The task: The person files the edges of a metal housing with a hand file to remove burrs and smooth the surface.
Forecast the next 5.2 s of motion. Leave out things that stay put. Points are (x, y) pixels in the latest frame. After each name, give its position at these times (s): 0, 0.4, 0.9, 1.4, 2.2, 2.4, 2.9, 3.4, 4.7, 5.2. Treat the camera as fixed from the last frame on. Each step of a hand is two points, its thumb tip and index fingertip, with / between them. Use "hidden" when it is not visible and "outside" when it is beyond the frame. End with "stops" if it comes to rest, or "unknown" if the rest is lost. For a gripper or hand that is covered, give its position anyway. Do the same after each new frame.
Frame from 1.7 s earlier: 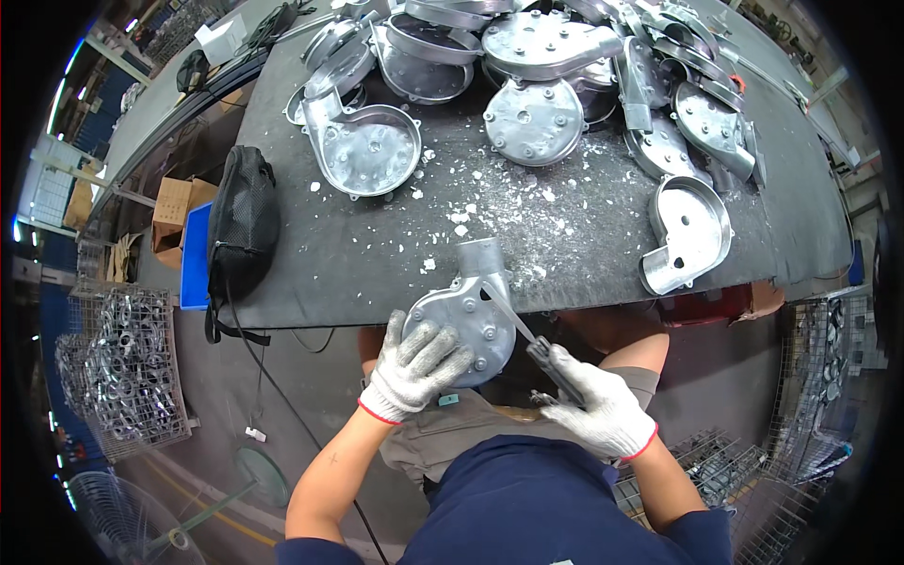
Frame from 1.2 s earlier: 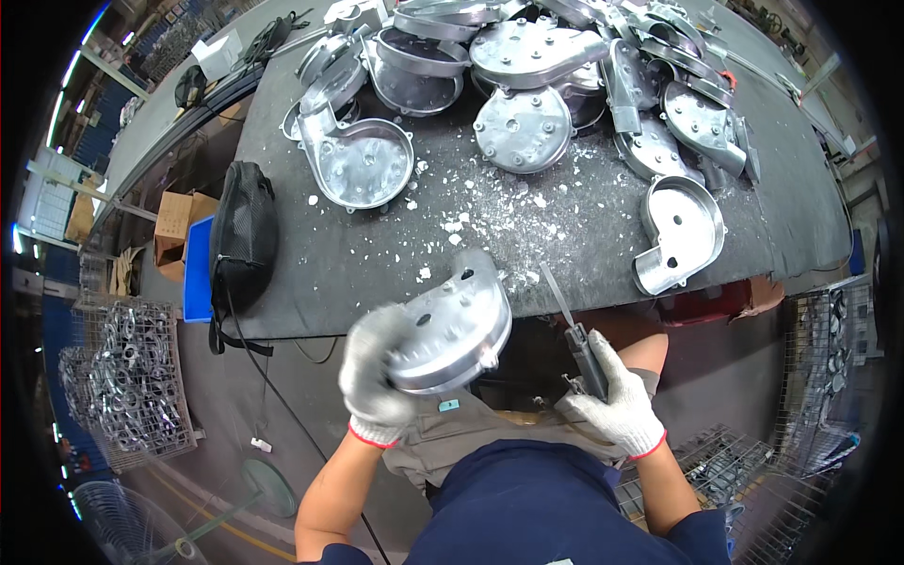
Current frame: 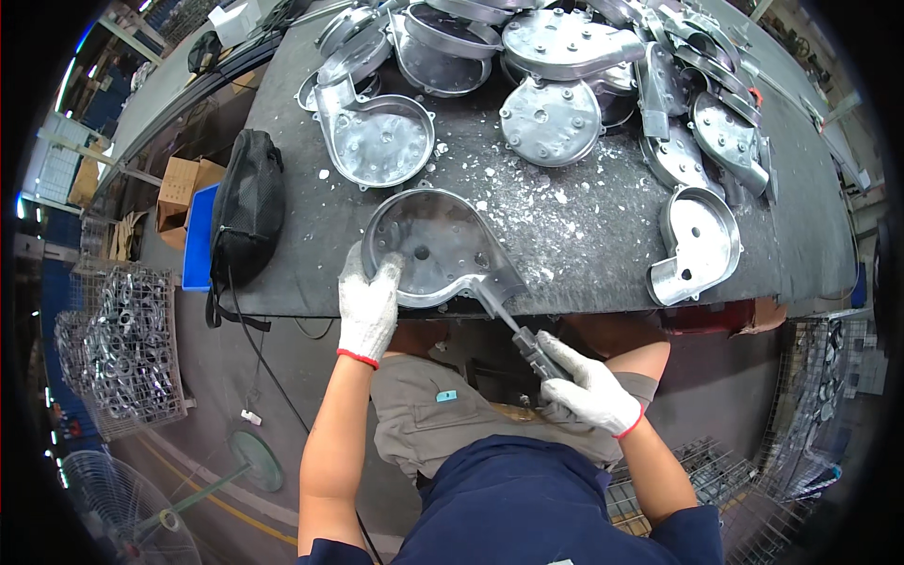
silver metal housing: (435, 249) (435, 250) (436, 257) (445, 266) (443, 264) (447, 264) (448, 263) (466, 278) (460, 282) (462, 286)
file tool with dark handle: (525, 342) (536, 337) (535, 323) (526, 335) (519, 321) (527, 327) (506, 294) (479, 313) (472, 327) (497, 342)
left hand: (395, 256)/(384, 238) (397, 262)/(378, 223) (389, 260)/(373, 220) (397, 268)/(386, 227) (396, 265)/(386, 224) (400, 266)/(388, 225) (408, 259)/(399, 224) (407, 255)/(418, 231) stops
right hand: (547, 383)/(541, 328) (553, 383)/(551, 333) (551, 373)/(547, 325) (541, 380)/(544, 336) (533, 356)/(535, 311) (538, 359)/(542, 315) (521, 333)/(523, 288) (502, 352)/(497, 306) (508, 369)/(488, 325) (541, 378)/(509, 337)

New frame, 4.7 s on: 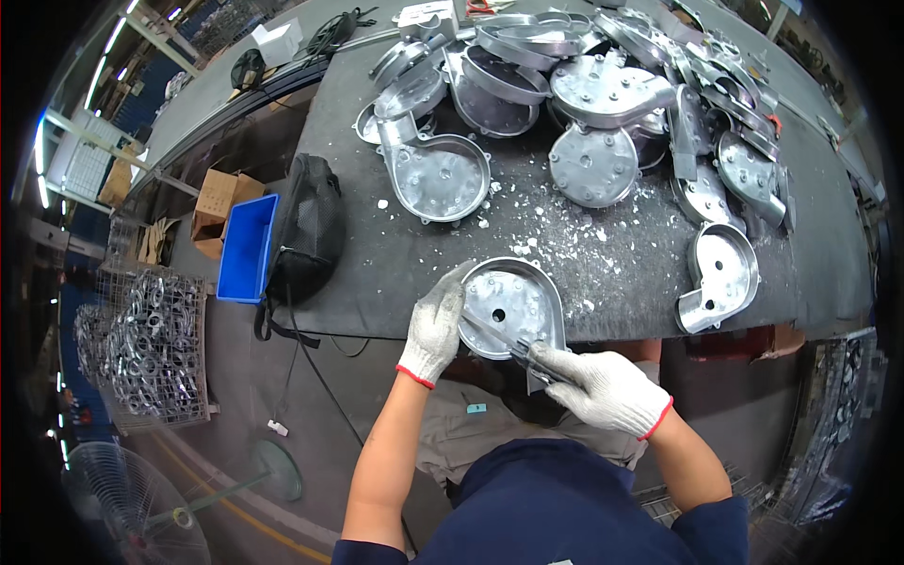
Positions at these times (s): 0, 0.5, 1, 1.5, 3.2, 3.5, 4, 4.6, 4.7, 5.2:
silver metal housing: (510, 311) (512, 314) (515, 315) (516, 319) (537, 272) (534, 272) (538, 279) (542, 280) (545, 278) (540, 285)
file tool with dark handle: (523, 352) (543, 366) (544, 367) (566, 385) (581, 335) (586, 334) (566, 333) (608, 318) (620, 317) (565, 331)
left hand: (458, 285)/(470, 266) (462, 284)/(472, 267) (465, 285)/(474, 266) (467, 291)/(475, 271) (526, 297)/(524, 250) (524, 299)/(521, 254) (524, 308)/(523, 263) stops
right hand: (553, 390)/(536, 350) (580, 398)/(553, 361) (580, 402)/(552, 362) (599, 426)/(582, 383) (584, 391)/(590, 337) (586, 385)/(595, 332) (575, 368)/(573, 313) (603, 362)/(616, 314) (609, 360)/(627, 312) (579, 368)/(571, 324)

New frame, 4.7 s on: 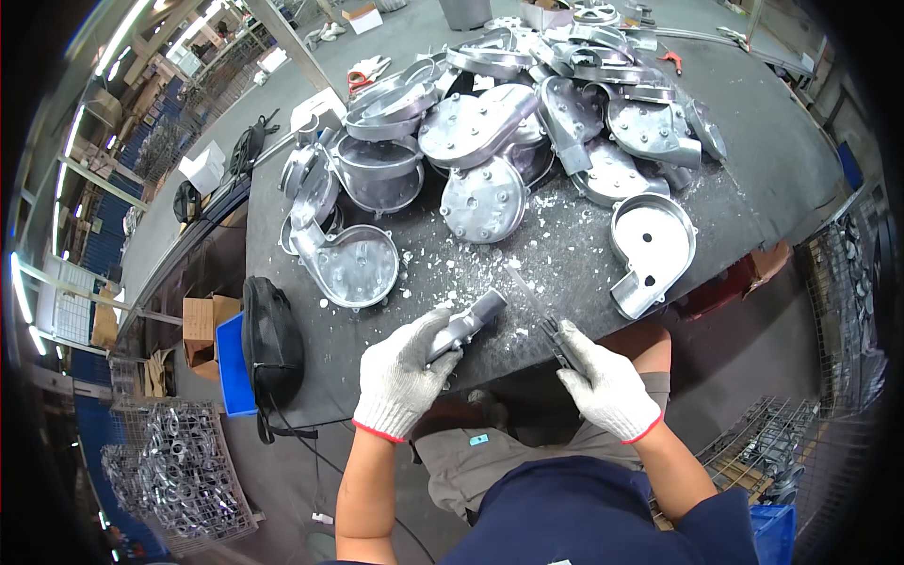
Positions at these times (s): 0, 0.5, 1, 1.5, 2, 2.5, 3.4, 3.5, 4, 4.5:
silver metal housing: (463, 326) (461, 333) (463, 330) (462, 331) (455, 342) (456, 343) (475, 322) (471, 321) (467, 335) (452, 343)
file tool with dark handle: (552, 332) (506, 363) (509, 356) (509, 364) (525, 376) (489, 406) (527, 333) (545, 328) (534, 376) (515, 380)
left hand: (456, 357)/(442, 318) (457, 361)/(443, 324) (456, 363)/(442, 324) (454, 364)/(440, 324) (454, 367)/(426, 371) (465, 367)/(433, 373) (479, 343)/(454, 332) (475, 341)/(450, 331) (468, 351)/(445, 343) (458, 363)/(434, 346)
right hand: (558, 374)/(556, 325) (527, 393)/(514, 353) (531, 397)/(522, 351) (534, 392)/(518, 358) (538, 424)/(527, 362) (524, 440)/(504, 383) (557, 391)/(541, 344) (560, 388)/(549, 338) (552, 412)/(537, 362) (535, 425)/(523, 368)

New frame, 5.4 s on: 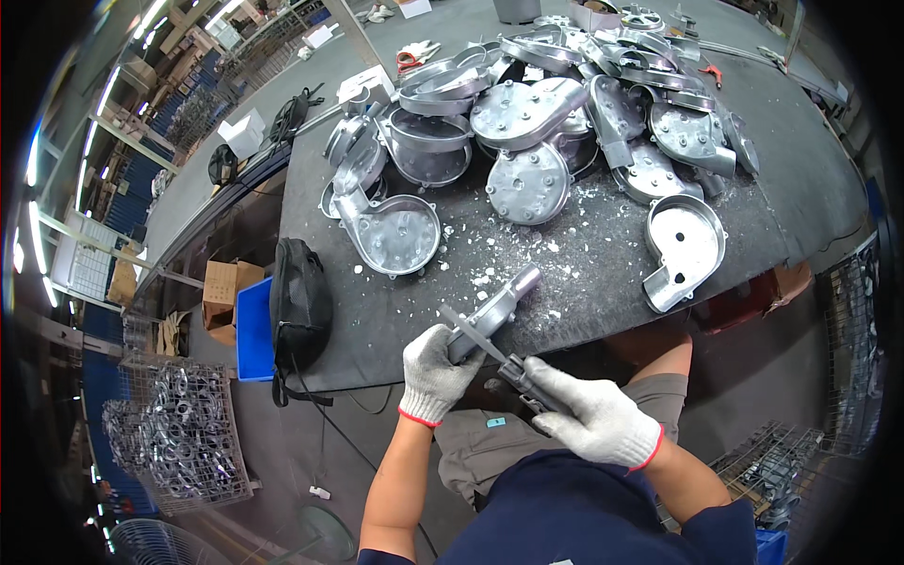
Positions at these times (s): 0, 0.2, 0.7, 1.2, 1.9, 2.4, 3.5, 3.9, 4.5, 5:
silver metal housing: (489, 318) (484, 323) (516, 298) (513, 313) (515, 315) (526, 304) (511, 308) (504, 316) (503, 318) (518, 312)
file tool with dark handle: (514, 371) (517, 370) (608, 333) (557, 351) (552, 369) (582, 344) (565, 347) (554, 360) (553, 357) (598, 330)
left hand: (483, 345)/(455, 351) (481, 344)/(459, 333) (516, 325)/(483, 302) (518, 330)/(485, 328) (518, 334)/(492, 328) (529, 320)/(505, 307) (515, 325)/(489, 315) (509, 334)/(475, 341) (478, 342)/(448, 306) (518, 355)/(499, 310)
right hand: (540, 420)/(529, 360) (541, 434)/(531, 366) (596, 390)/(615, 320) (572, 405)/(573, 343) (571, 414)/(560, 363) (590, 392)/(585, 345) (581, 385)/(571, 332) (575, 400)/(571, 341) (561, 425)/(567, 353) (582, 379)/(609, 314)

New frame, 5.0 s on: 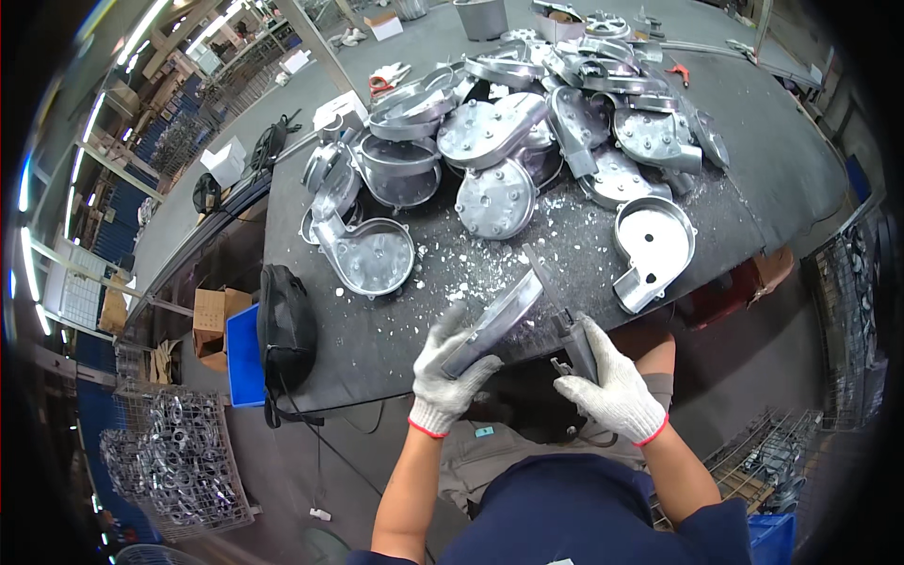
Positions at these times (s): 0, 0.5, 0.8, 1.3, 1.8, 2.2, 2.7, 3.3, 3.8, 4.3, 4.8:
silver metal housing: (493, 323) (500, 315) (503, 315) (495, 311) (490, 303) (492, 298) (486, 295) (484, 299) (443, 330) (441, 339) (449, 329)
file tool with dark handle: (572, 336) (542, 364) (536, 366) (534, 373) (523, 385) (531, 310) (530, 324) (529, 343) (514, 369) (469, 395) (477, 390)
left hand: (496, 365)/(475, 323) (484, 342)/(482, 327) (485, 342)/(484, 330) (488, 340)/(489, 316) (491, 325)/(485, 308) (502, 310)/(500, 293) (488, 311)/(486, 296) (485, 319)/(482, 304) (433, 364)/(427, 350) (432, 374)/(428, 358) (441, 365)/(437, 351)
right hand: (559, 384)/(583, 319) (554, 410)/(564, 346) (548, 413)/(556, 349) (557, 411)/(543, 360) (554, 426)/(533, 372) (557, 366)/(546, 318) (550, 379)/(542, 326) (553, 390)/(544, 336) (539, 414)/(525, 362) (499, 430)/(480, 387) (505, 435)/(485, 388)

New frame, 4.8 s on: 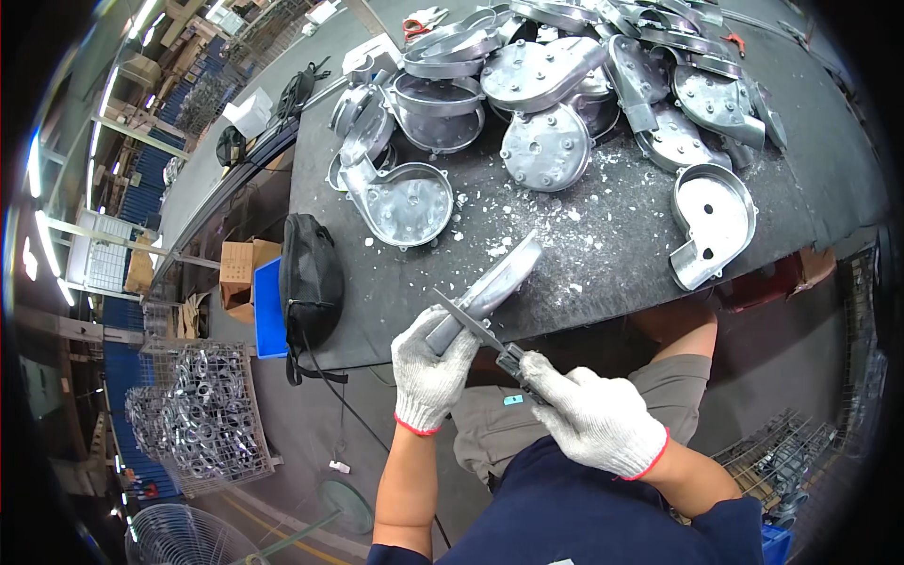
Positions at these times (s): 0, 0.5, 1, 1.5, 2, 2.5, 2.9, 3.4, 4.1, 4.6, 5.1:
silver metal housing: (487, 291) (497, 290) (495, 291) (507, 279) (672, 209) (708, 205) (713, 214) stops
file tool with dark handle: (514, 362) (534, 361) (536, 356) (534, 360) (715, 345) (733, 343) (706, 336) (660, 355) (578, 340) (569, 338) (574, 301)
silver metal housing: (405, 202) (405, 202) (405, 202) (405, 202) (405, 202) (405, 202) (405, 202) (414, 218) (517, 270) (528, 274) (560, 269)
left hand: (476, 330)/(471, 314) (487, 326)/(478, 308) (486, 325)/(478, 308) (488, 316)/(483, 302) (640, 283)/(657, 253) (682, 286)/(688, 247) (420, 213)/(383, 194) (394, 221)/(373, 203) (451, 239)/(441, 195) (476, 259)/(441, 203) (519, 258)/(516, 208)
right hand: (540, 414)/(523, 360) (560, 414)/(553, 346) (564, 404)/(550, 346) (554, 413)/(544, 346) (689, 391)/(689, 353) (717, 372)/(712, 350) (679, 385)/(698, 334) (617, 405)/(653, 341) (581, 388)/(587, 330) (579, 380)/(580, 329) (600, 356)/(585, 313)

